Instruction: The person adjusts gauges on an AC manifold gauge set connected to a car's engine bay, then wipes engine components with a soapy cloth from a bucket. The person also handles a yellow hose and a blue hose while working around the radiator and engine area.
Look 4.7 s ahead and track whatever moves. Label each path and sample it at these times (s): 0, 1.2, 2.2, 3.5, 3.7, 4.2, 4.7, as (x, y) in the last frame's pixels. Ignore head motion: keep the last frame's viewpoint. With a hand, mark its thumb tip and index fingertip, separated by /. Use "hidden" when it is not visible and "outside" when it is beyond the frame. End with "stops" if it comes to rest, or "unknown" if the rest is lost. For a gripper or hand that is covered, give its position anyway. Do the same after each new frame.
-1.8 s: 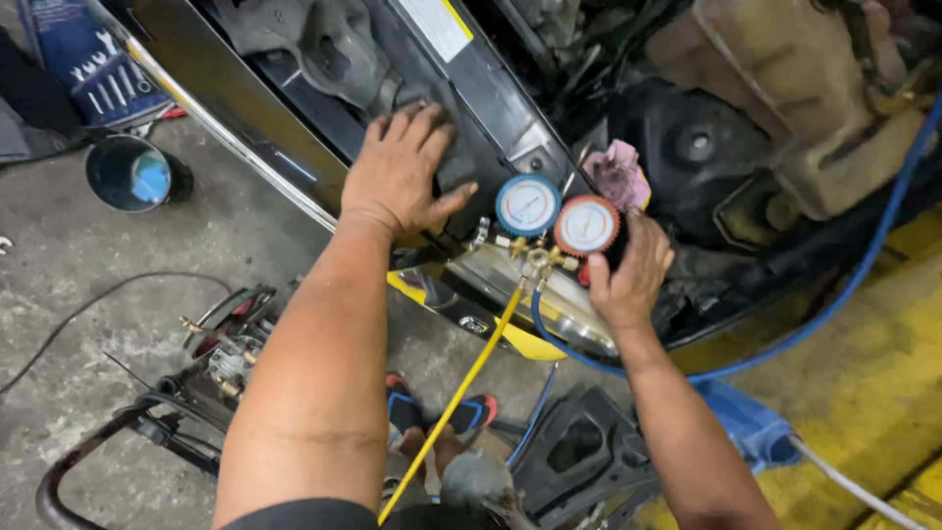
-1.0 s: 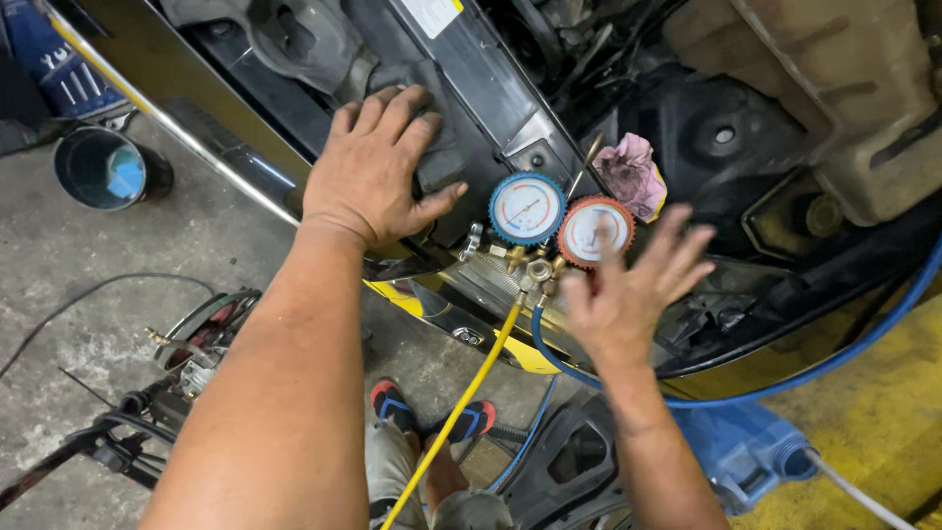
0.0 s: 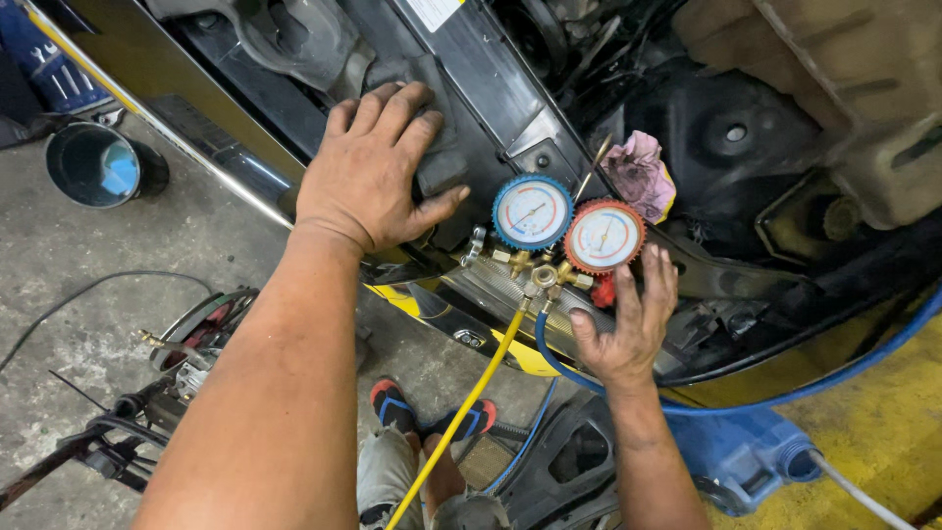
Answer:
right hand: (574, 312)/(625, 262) (588, 300)/(625, 272) (569, 300)/(622, 271) stops

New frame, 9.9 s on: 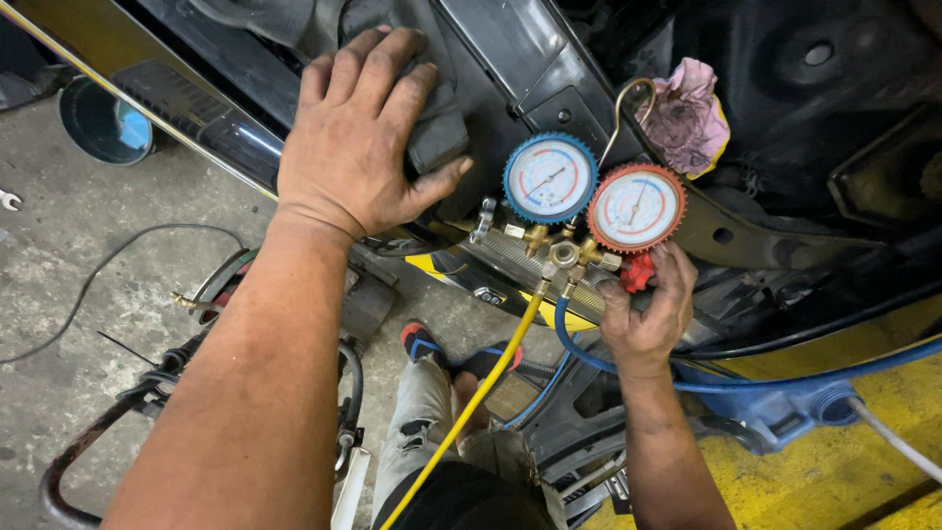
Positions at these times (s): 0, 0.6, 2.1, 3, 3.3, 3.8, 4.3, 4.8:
AC manifold gauge set with blue and red dials: (587, 212) (585, 217) (594, 187) (596, 188) (597, 185) (591, 191) stops
left hand: (457, 166)/(424, 73) (457, 170)/(426, 72) (449, 139)/(417, 40) (452, 135)/(418, 41) (453, 134)/(419, 35) (457, 141)/(421, 40) (457, 138)/(418, 44) (457, 142)/(419, 47)
right hand: (601, 278)/(662, 248) (592, 278)/(654, 246) (689, 149)/(686, 125) (690, 147)/(693, 122) (689, 145)/(692, 126) (688, 152)/(685, 135) stops

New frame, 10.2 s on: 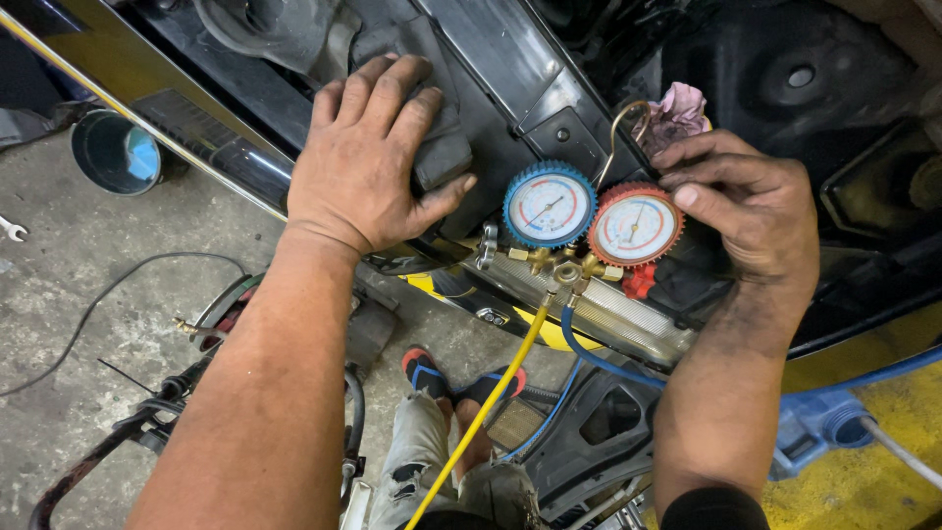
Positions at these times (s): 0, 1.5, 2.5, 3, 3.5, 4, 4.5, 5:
AC manifold gauge set with blue and red dials: (587, 233) (586, 231) (585, 232) (586, 235) (540, 270) stops
left hand: (463, 182)/(433, 91) (461, 181)/(430, 89) (460, 182)/(427, 88) (463, 185)/(431, 89) (449, 197)/(416, 102) (429, 232)/(383, 127) (282, 467)/(234, 440) outside
right hand: (676, 199)/(674, 184) (678, 197)/(675, 174) (678, 197)/(675, 181) (679, 202)/(676, 187) (694, 190)/(698, 163) (458, 494)/(470, 463) outside outside

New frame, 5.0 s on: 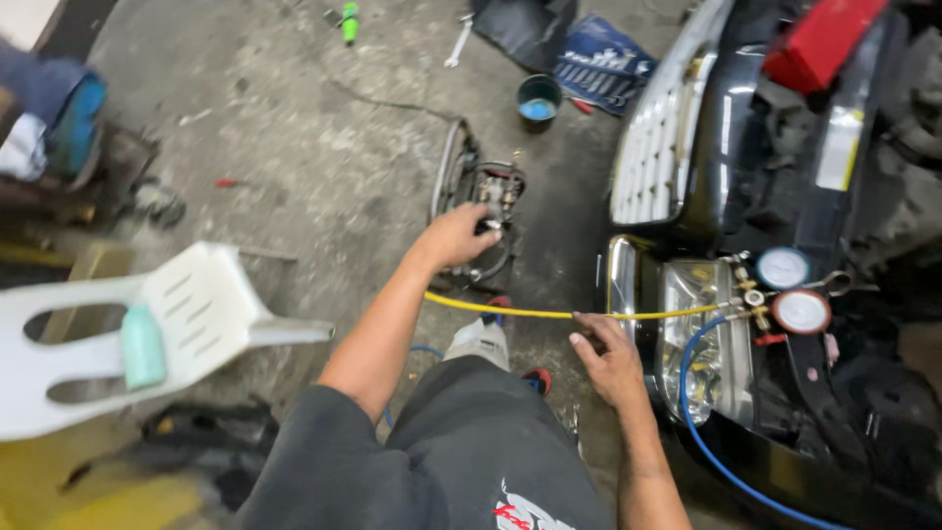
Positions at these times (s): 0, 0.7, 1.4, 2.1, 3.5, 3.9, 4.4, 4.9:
yellow hose: (567, 315) (588, 332) (556, 319) (538, 327) (557, 321) (557, 325) (567, 318) (579, 298)
left hand: (495, 238)/(488, 213) (443, 279)/(438, 259) (425, 264)/(420, 261) (417, 268)/(412, 282) (439, 251)/(426, 263) (447, 253)/(436, 263) (441, 272)/(440, 283) (461, 265)/(466, 273)
right hand: (574, 336)/(577, 313) (489, 337)/(490, 317) (367, 315)/(377, 299) (426, 327)/(438, 314) (378, 267)/(393, 257) (384, 269)/(398, 263) (403, 290)/(424, 278) (428, 294)/(469, 288)

